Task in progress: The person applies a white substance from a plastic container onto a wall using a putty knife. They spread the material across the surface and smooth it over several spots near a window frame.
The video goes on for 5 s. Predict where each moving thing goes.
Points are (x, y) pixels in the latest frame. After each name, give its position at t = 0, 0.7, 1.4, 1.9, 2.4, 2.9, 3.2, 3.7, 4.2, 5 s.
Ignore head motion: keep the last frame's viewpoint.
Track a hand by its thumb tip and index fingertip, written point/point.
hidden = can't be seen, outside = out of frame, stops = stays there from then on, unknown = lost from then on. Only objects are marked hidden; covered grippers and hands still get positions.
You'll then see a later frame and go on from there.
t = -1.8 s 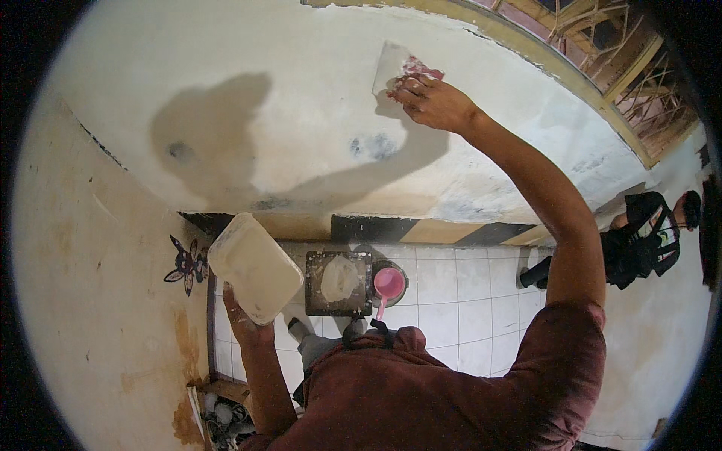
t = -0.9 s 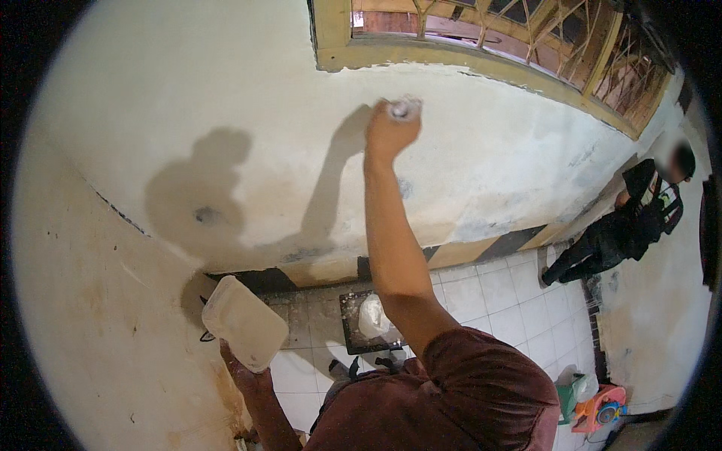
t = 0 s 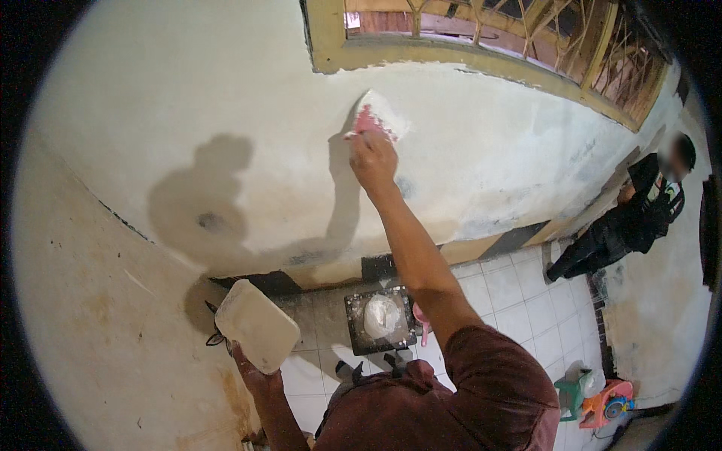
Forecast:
white plastic container: (257, 327) (268, 328) (312, 313) (285, 321) (264, 320) (268, 324) (264, 324) (269, 325) (271, 321) (268, 329)
red putty knife: (377, 120) (341, 143) (518, 121) (348, 138) (336, 184) (406, 190) (384, 142) (386, 191) (382, 80) (403, 107)
left hand: (234, 345)/(240, 326) (247, 346)/(253, 327) (286, 333)/(292, 314) (260, 336)/(268, 316) (237, 338)/(242, 320) (243, 340)/(249, 321) (239, 343)/(246, 324) (245, 342)/(250, 324) (245, 338)/(253, 319) (241, 346)/(251, 327)
right hand: (355, 144)/(354, 144) (361, 179)/(348, 171) (511, 140)/(514, 142) (332, 147)/(355, 124) (344, 191)/(342, 183) (409, 192)/(417, 186) (370, 135)/(376, 139) (391, 191)/(398, 182) (365, 79)/(373, 83) (387, 113)/(400, 104)

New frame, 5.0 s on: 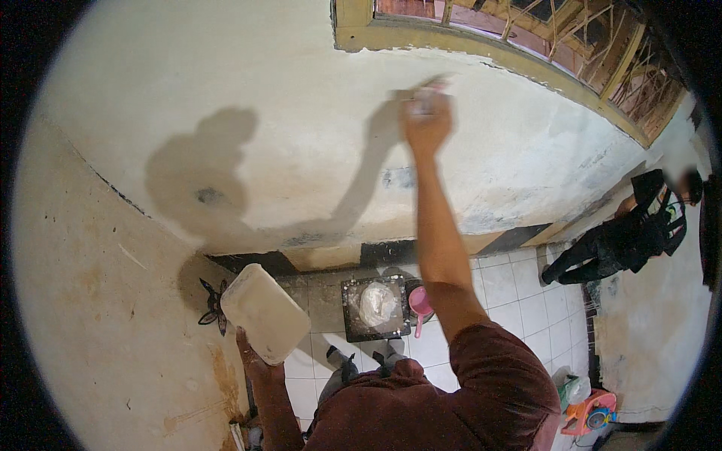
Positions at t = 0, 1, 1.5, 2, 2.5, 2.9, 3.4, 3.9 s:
white plastic container: (265, 313) (265, 307) (264, 309) (265, 308) (252, 306) (242, 299) (242, 297) (237, 300)
red putty knife: (423, 97) (383, 179) (392, 160) (446, 124) (330, 155) (379, 163) (411, 107) (270, 177)
left hand: (236, 329)/(247, 310) (235, 322)/(247, 303) (235, 326)/(246, 306) (237, 324)/(249, 305) (225, 321)/(235, 303) (215, 308)/(227, 293) (212, 307)/(226, 294) (208, 308)/(222, 295)
right hand: (407, 101)/(420, 93) (389, 189)/(393, 184) (405, 149)/(400, 147) (455, 132)/(454, 128) (309, 176)/(321, 157) (382, 156)/(385, 160) (392, 111)/(404, 117) (269, 200)/(269, 177)

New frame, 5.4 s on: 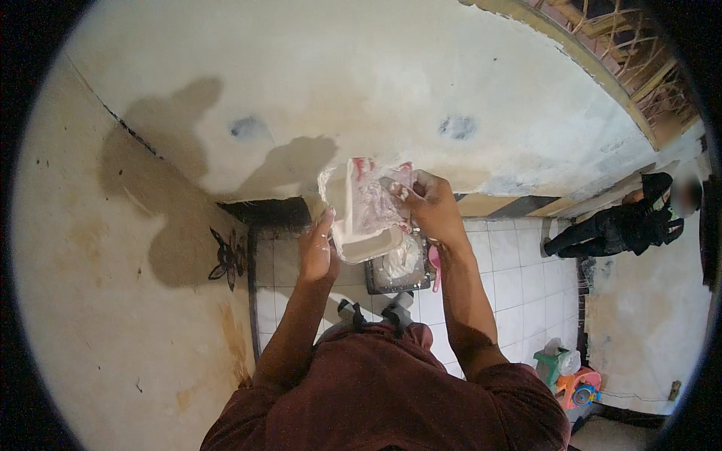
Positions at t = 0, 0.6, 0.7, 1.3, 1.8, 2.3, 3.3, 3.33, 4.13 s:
white plastic container: (359, 214) (360, 198) (362, 198) (338, 190) (328, 214) (333, 213) (325, 216) stops
red putty knife: (378, 194) (413, 183) (419, 184) (415, 153) (432, 107) (453, 132) (480, 79) (490, 72) (493, 54)
left hand: (329, 212)/(338, 207) (329, 200)/(342, 194) (331, 198)/(345, 193) (316, 199)/(323, 188) (299, 222)/(309, 208) (307, 217)/(317, 201) (302, 224)/(310, 210) stops
right hand: (396, 190)/(395, 188) (429, 203)/(424, 199) (434, 200)/(428, 196) (420, 163)/(420, 159) (451, 98)/(444, 99) (463, 137)/(456, 135) (498, 78)/(491, 82) (504, 70)/(498, 75) (510, 53)/(503, 62)

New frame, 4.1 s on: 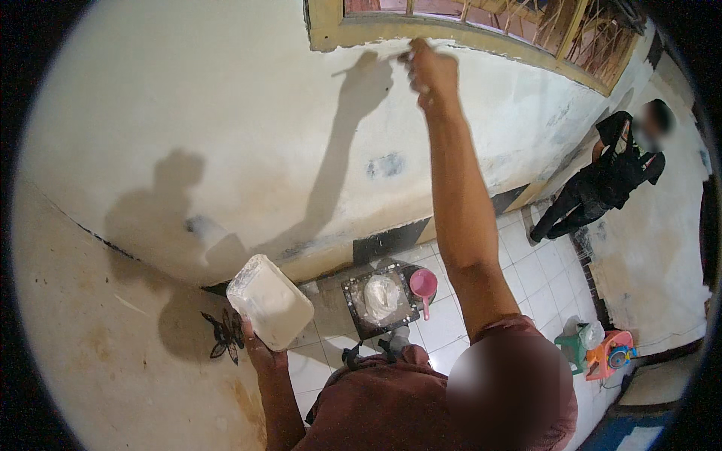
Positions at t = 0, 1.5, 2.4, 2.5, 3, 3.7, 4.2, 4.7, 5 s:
red putty knife: (399, 58) (422, 144) (435, 122) (447, 114) (384, 148) (305, 181) (475, 110) (356, 148) (505, 67)
right hand: (419, 48)/(414, 63) (423, 154)/(421, 156) (432, 144)/(435, 139) (443, 132)/(449, 127) (386, 169)/(390, 165) (311, 198)/(320, 190) (461, 122)/(470, 121) (350, 152)/(357, 144) (487, 75)/(497, 79)

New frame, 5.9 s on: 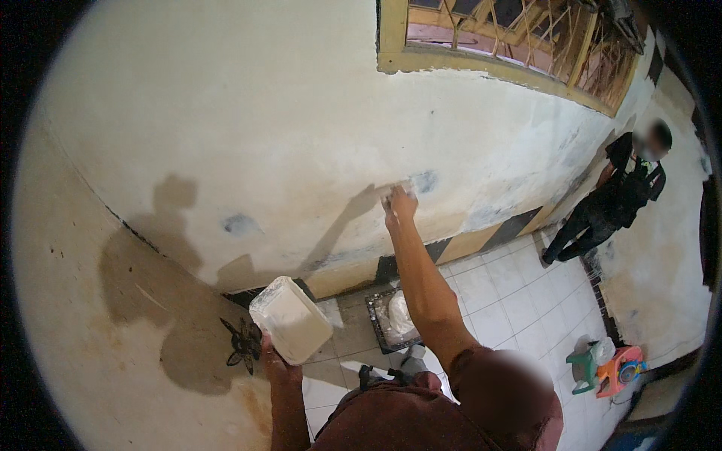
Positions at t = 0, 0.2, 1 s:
red putty knife: (395, 189) (371, 118) (337, 209)
right hand: (392, 181)/(397, 181) (358, 123)/(366, 123) (339, 224)/(342, 217)

